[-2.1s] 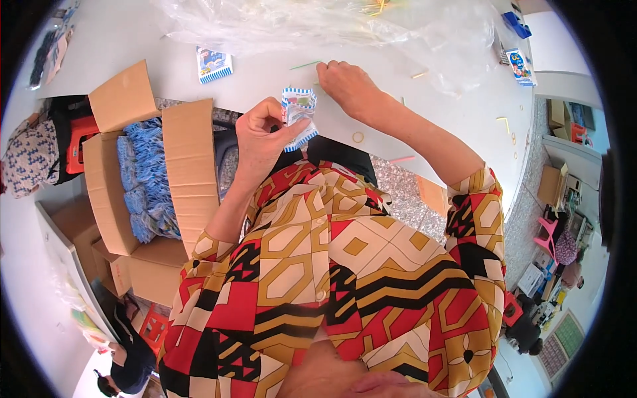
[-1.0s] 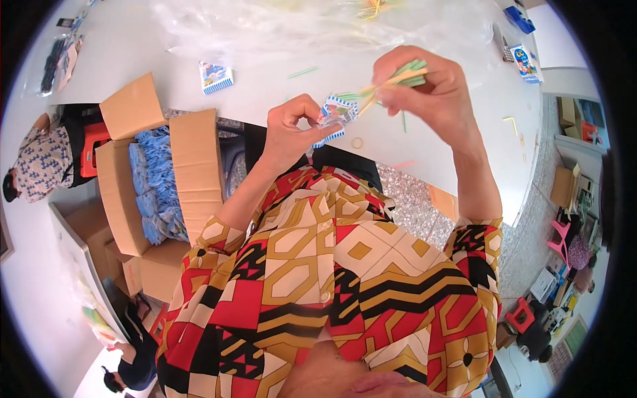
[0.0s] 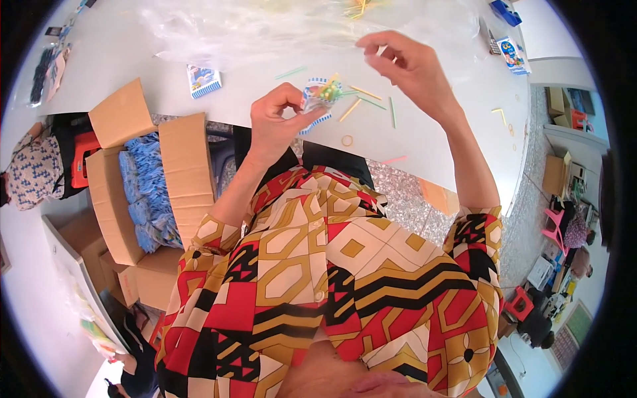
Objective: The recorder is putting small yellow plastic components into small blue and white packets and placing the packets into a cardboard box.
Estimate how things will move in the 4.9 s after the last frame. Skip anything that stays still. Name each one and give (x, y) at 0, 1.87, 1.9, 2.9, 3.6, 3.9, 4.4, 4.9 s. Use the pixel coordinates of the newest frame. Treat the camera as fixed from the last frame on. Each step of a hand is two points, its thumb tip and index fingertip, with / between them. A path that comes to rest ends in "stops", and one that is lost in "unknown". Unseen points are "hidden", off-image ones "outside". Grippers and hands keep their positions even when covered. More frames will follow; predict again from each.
small blue and white packet: (317, 103) (327, 101) (327, 101) (329, 83) (161, 241) (173, 238) hidden hidden
bunch of green and yellow plastic sticks: (327, 92) (338, 77) (338, 77) hidden hidden hidden hidden hidden
left hand: (321, 113)/(306, 112) (325, 115)/(321, 108) (325, 115)/(322, 108) (318, 100)/(314, 90) (156, 240)/(154, 239) (168, 246)/(168, 246) (167, 236)/(169, 228) (198, 76)/(181, 83)
right hand: (370, 67)/(359, 53) (353, 86)/(339, 65) (354, 85)/(340, 62) (361, 69)/(351, 64) (334, 82)/(329, 86) (335, 80)/(332, 84) (343, 89)/(341, 90) (346, 96)/(343, 95)

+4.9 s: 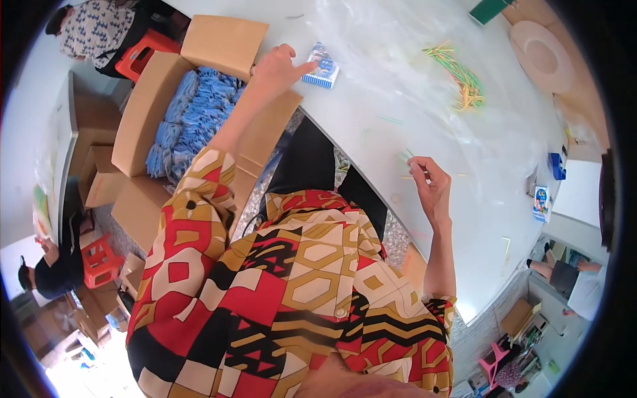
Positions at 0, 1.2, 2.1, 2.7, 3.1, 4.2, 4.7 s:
small blue and white packet: (320, 66) (307, 57) (376, 145) (381, 155) (383, 143) (367, 135) (361, 134)
left hand: (310, 65)/(290, 58) (299, 59)/(291, 55) (372, 145)/(377, 142) (378, 160)/(365, 155) (379, 150)/(361, 143) (365, 134)/(351, 134) (362, 134)/(340, 135)
right hand: (413, 166)/(410, 163) (409, 169)/(405, 166) (388, 133)/(384, 135) (395, 153)/(397, 126) (425, 160)/(430, 145) (408, 172)/(410, 161) (407, 179)/(404, 165)

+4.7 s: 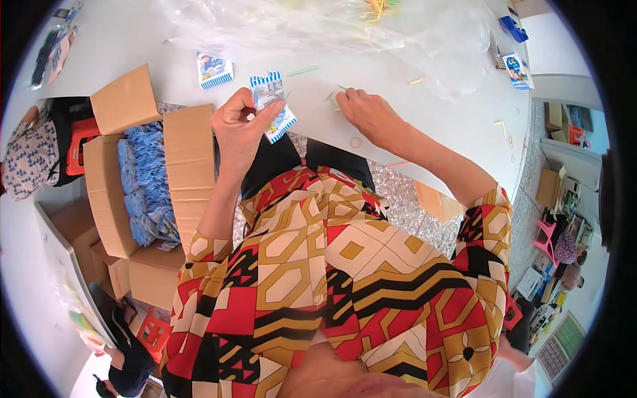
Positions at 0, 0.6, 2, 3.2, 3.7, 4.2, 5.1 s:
small blue and white packet: (272, 105) (273, 106) (329, 108) (343, 105) (339, 99) (320, 81) (294, 89)
bunch of green and yellow plastic sticks: (341, 97) (353, 92) (362, 74) (370, 79) (351, 82) hidden hidden
left hand: (278, 102)/(258, 118) (277, 104)/(258, 119) (331, 115)/(319, 112) (340, 116)/(330, 111) (338, 107)/(335, 102) (314, 86)/(314, 82) (287, 94)/(290, 85)
right hand: (360, 114)/(348, 103) (362, 100)/(355, 92) (356, 73)/(353, 76) (362, 83)/(359, 77) (363, 88)/(353, 80) (352, 59)/(331, 33) (339, 77)/(330, 66)

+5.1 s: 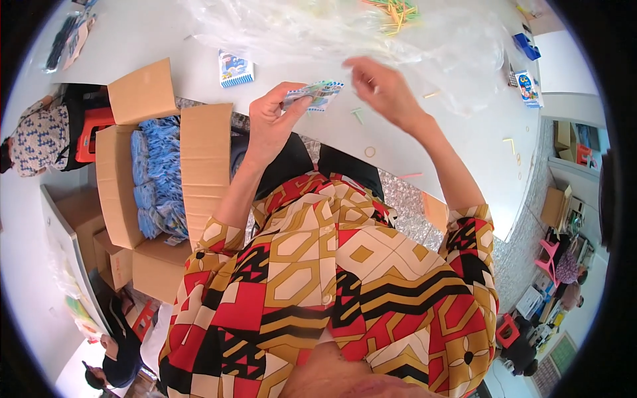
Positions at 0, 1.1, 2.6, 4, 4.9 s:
small blue and white packet: (315, 96) hidden (328, 94) (338, 111) (318, 107)
right hand: (358, 87)/(351, 75) (361, 86)/(357, 74) (429, 99)/(421, 91) (379, 73)/(370, 61) (392, 7)/outside

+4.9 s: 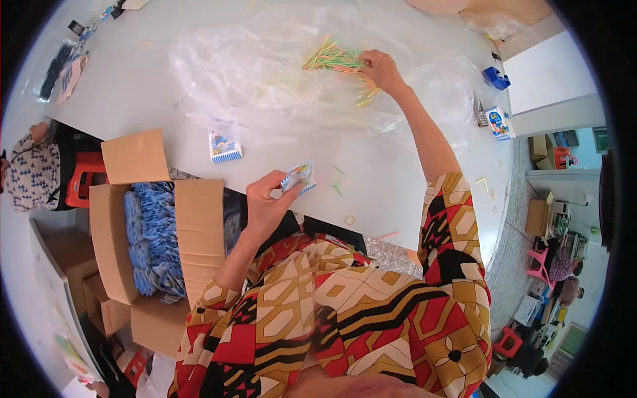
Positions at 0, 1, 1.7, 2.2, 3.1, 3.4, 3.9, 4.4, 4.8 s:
small blue and white packet: (298, 179) (319, 173) (328, 176) (326, 180) (333, 163) (328, 166) (225, 198) (156, 287) (163, 287)
small bunch of green and yellow plastic sticks: (362, 63) (388, 78) (351, 165) (344, 162) hidden hidden hidden hidden hidden
left hand: (297, 185)/(295, 178) (317, 181)/(310, 178) (325, 185)/(323, 178) (325, 185)/(324, 178) (310, 166)/(323, 165) (313, 172)/(317, 164) (222, 204)/(218, 195) (150, 289)/(149, 286) (154, 288)/(154, 286)
right hand: (361, 67)/(359, 58) (390, 79)/(387, 77) (371, 165)/(368, 159) (347, 170)/(335, 162) (359, 144)/(346, 127) (352, 162)/(345, 156) (307, 174)/(297, 166) (324, 160)/(318, 157) (327, 161)/(322, 158)

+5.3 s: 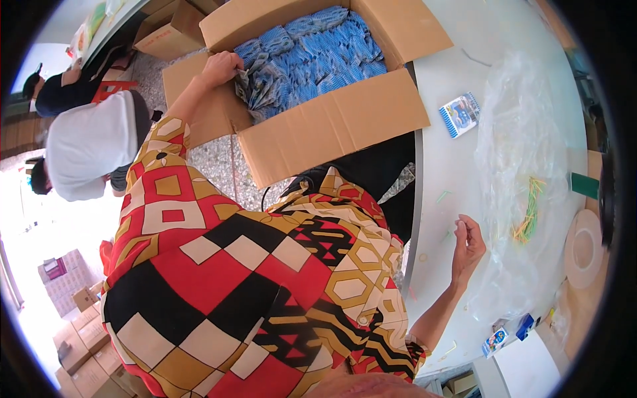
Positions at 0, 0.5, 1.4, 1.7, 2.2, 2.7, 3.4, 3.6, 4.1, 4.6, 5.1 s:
small blue and white packet: (459, 114) (459, 114) (459, 114) (459, 114) (459, 114) (458, 114) (461, 109) (463, 112) (473, 107) (475, 236) (472, 241)
left hand: (232, 71)/(237, 69) (251, 82)/(245, 68) (236, 71)/(242, 66) (270, 58)/(277, 51) (450, 110)/(437, 84) (448, 101)/(438, 90) (445, 90)/(441, 84) (445, 92)/(444, 87) (444, 81)/(443, 84) (462, 216)/(462, 215) (455, 226)/(450, 218)

